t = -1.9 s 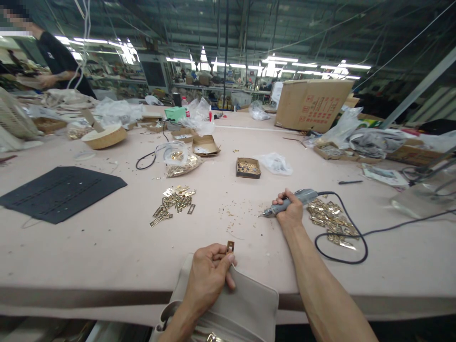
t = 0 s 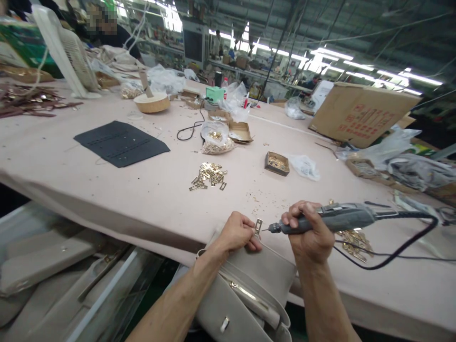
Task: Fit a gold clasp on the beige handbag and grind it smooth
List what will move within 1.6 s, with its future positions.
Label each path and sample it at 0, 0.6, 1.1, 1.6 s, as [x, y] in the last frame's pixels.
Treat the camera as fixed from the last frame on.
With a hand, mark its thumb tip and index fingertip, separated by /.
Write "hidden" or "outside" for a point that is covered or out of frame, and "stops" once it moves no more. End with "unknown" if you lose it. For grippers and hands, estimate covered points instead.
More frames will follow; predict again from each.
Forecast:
grey corded rotary tool: [324, 220] [307, 219] [286, 210] [342, 206]
right hand: [307, 208]/[305, 213] [281, 209]/[284, 214] [255, 212]/[263, 219] [325, 206]/[318, 206]

